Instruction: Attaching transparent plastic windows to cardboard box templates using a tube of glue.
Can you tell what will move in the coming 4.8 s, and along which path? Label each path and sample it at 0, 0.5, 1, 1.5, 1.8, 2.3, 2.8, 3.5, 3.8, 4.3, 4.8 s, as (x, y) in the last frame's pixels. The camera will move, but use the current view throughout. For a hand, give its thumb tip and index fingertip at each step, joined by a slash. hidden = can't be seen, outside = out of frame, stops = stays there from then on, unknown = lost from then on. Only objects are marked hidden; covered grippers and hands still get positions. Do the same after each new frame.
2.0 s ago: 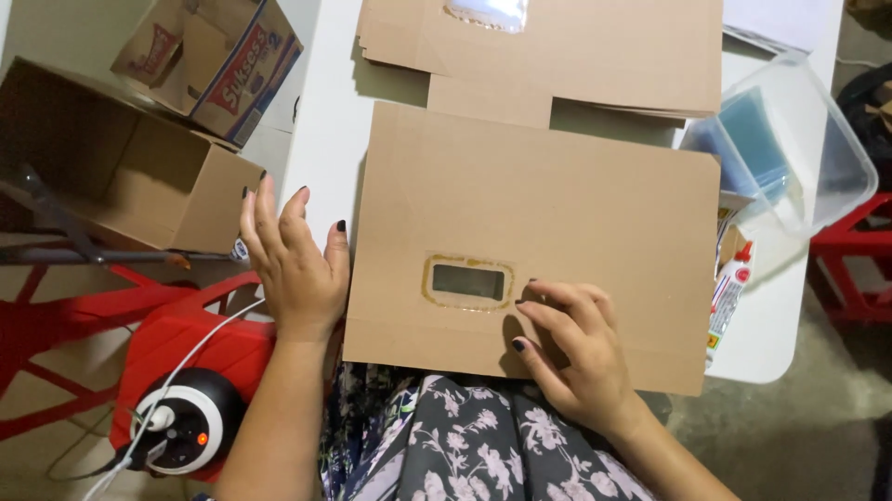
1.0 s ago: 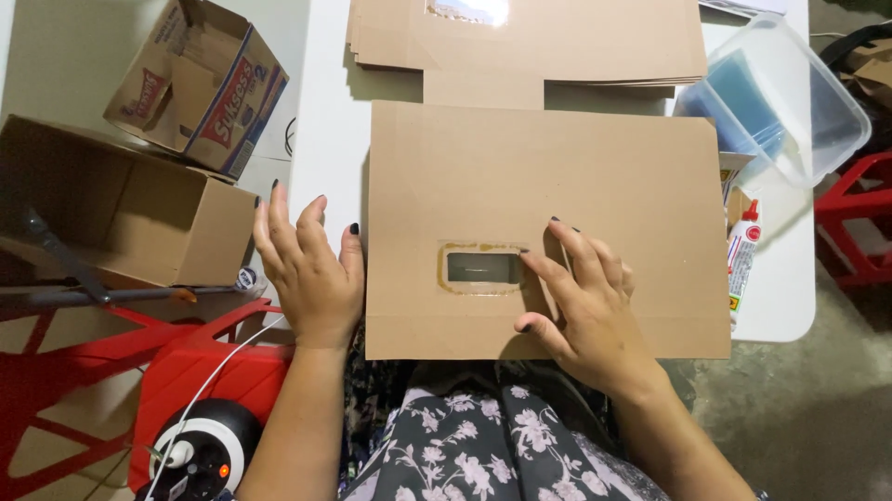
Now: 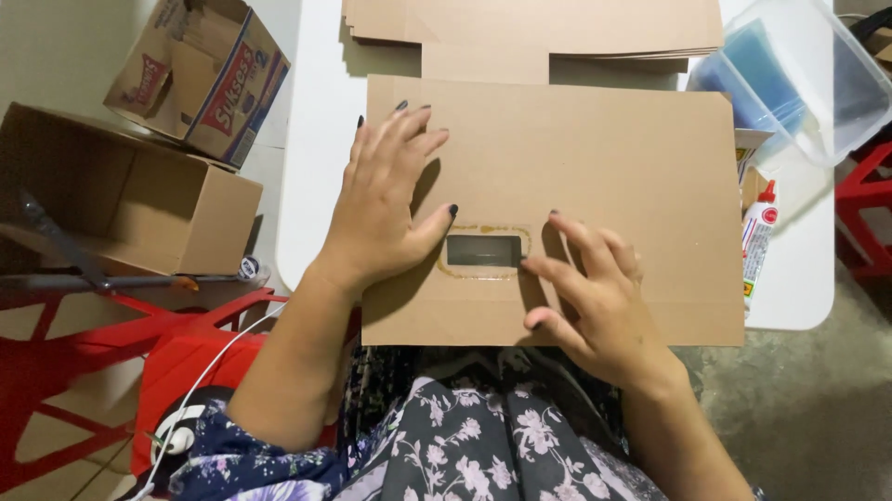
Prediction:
left hand: (449, 207)/(446, 138) (455, 214)/(450, 146) (455, 215)/(453, 151) (437, 199)/(449, 155) (442, 217)/(452, 152) (438, 217)/(456, 155) (438, 213)/(459, 160) (483, 331)/(464, 281) (455, 320)/(428, 279) (484, 359)/(486, 284) (475, 301)/(494, 276)
right hand: (527, 313)/(528, 262) (484, 298)/(490, 235) (486, 301)/(490, 233) (525, 296)/(530, 236) (528, 292)/(533, 237) (529, 305)/(530, 247) (524, 311)/(531, 244) (528, 343)/(520, 279) (539, 345)/(531, 279) (533, 348)/(529, 281) (524, 355)/(520, 277)

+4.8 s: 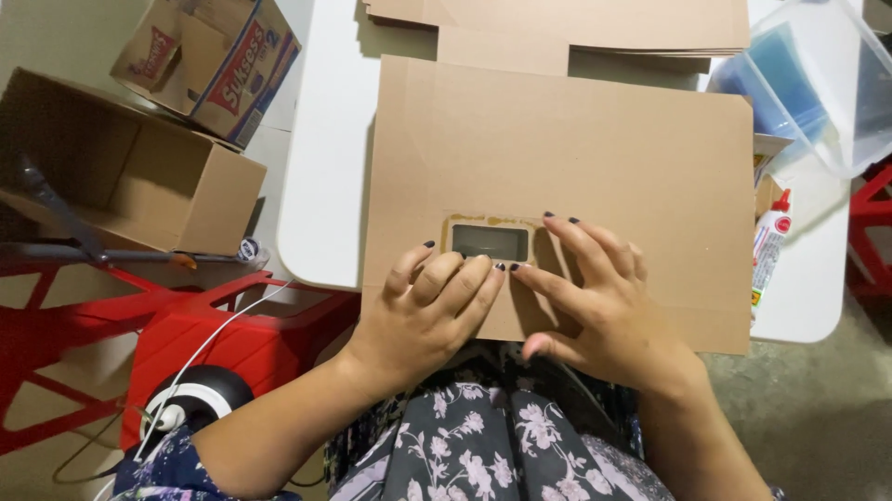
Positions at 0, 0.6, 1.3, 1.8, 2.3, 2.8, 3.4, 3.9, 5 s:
left hand: (477, 295)/(498, 271) (478, 295)/(498, 271) (480, 295)/(498, 272) (484, 297)/(498, 271) (492, 301)/(506, 269) (497, 343)/(505, 271) (462, 232)/(468, 217) (492, 216)/(470, 208) (462, 210)/(477, 197)
right hand: (523, 353)/(524, 274) (522, 348)/(520, 276) (533, 333)/(529, 268) (522, 312)/(535, 237) (528, 326)/(532, 271) (525, 301)/(537, 231) (521, 325)/(535, 250) (517, 306)/(511, 224) (517, 295)/(494, 226)

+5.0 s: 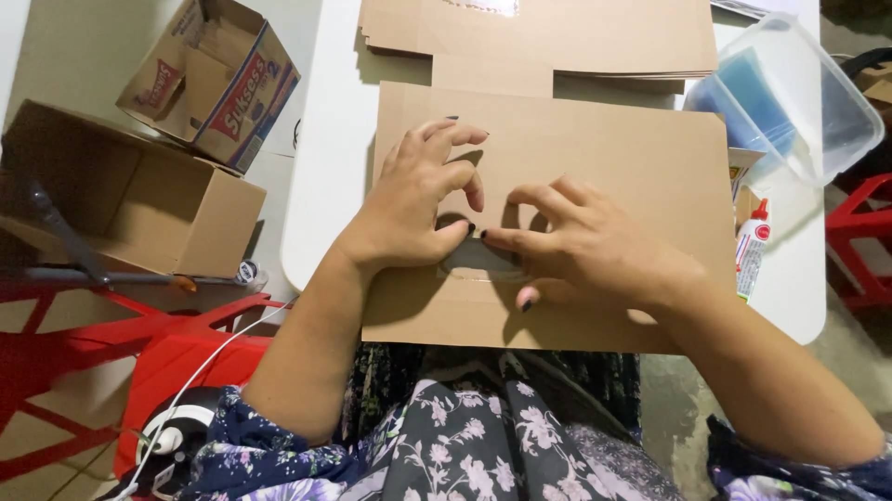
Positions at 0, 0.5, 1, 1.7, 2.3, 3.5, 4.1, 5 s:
left hand: (460, 221)/(474, 208) (468, 220)/(477, 182) (465, 228)/(482, 169) (483, 229)/(487, 159) (480, 226)/(481, 154) (439, 216)/(450, 197) (438, 215)/(447, 201) (436, 215)/(445, 205)
right hand: (515, 301)/(491, 235) (530, 296)/(511, 235) (533, 294)/(510, 235) (533, 294)/(510, 238) (534, 294)/(510, 238) (499, 299)/(471, 232) (502, 299)/(468, 228) (551, 318)/(531, 250)

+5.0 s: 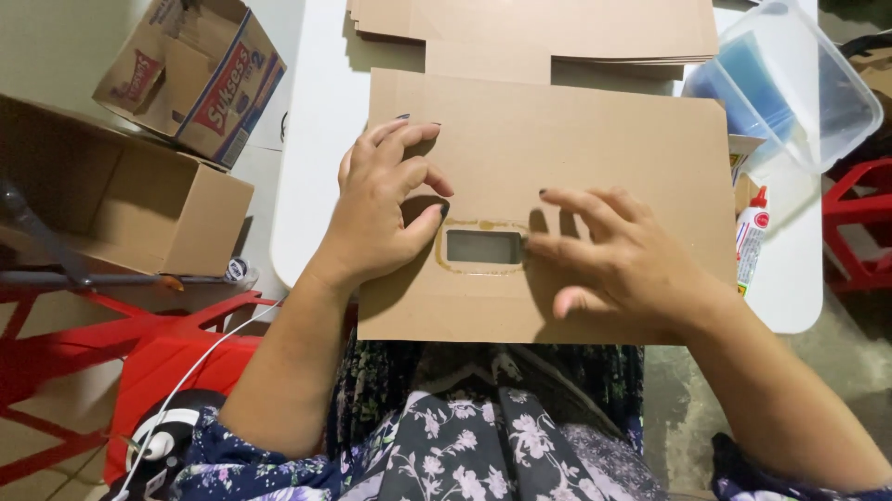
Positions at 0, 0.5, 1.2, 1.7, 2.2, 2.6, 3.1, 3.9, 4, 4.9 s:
left hand: (433, 208)/(442, 198) (432, 207)/(444, 197) (433, 209)/(440, 198) (431, 209)/(441, 196) (511, 330)/(490, 276) (521, 343)/(500, 276) (505, 330)/(511, 273) (482, 388)/(436, 236) (484, 399)/(436, 246) (500, 371)/(440, 251)
right hand: (554, 313)/(531, 243) (552, 307)/(533, 237) (469, 354)/(456, 271) (539, 352)/(524, 282) (545, 350)/(528, 279) (527, 312)/(531, 239) (530, 317)/(530, 240) (527, 352)/(525, 273) stops

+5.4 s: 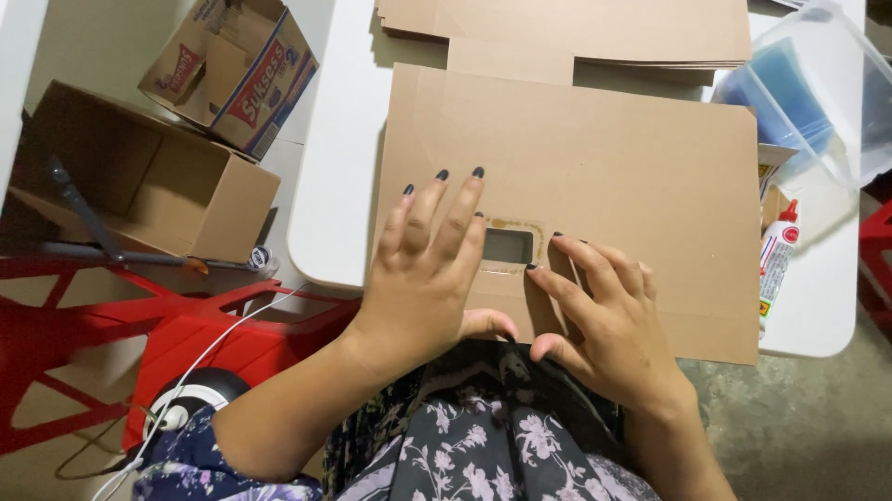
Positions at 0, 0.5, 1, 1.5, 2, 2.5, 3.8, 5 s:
left hand: (524, 337)/(476, 225) (554, 333)/(527, 233) (558, 349)/(535, 244) (556, 377)/(535, 263) (560, 391)/(535, 275) (569, 351)/(534, 238) (477, 348)/(446, 267) (475, 348)/(446, 273)
right hand: (531, 354)/(533, 274) (545, 351)/(535, 274) (568, 341)/(561, 260) (569, 344)/(561, 261) (572, 346)/(561, 264) (574, 348)/(561, 265) (533, 344)/(523, 278) (531, 312)/(539, 246)

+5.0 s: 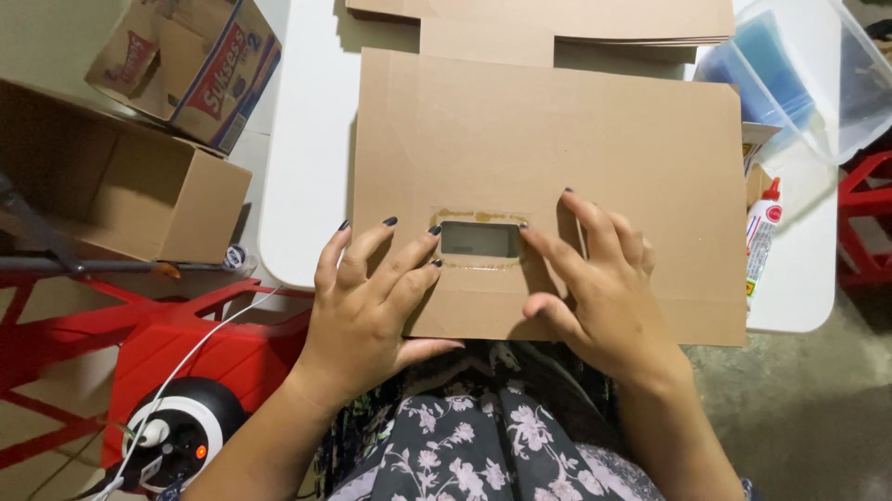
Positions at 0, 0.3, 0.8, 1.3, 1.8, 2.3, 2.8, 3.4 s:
left hand: (466, 349)/(433, 274) (470, 353)/(435, 276) (508, 352)/(478, 272) (467, 352)/(421, 271) (465, 362)/(458, 262) (472, 367)/(457, 260) (487, 372)/(447, 257) (455, 355)/(451, 247)
right hand: (523, 311)/(528, 240) (538, 348)/(526, 278) (510, 344)/(506, 270) (530, 347)/(525, 277) (497, 344)/(491, 273) (519, 305)/(527, 227) (517, 314)/(528, 235) (517, 305)/(527, 228)

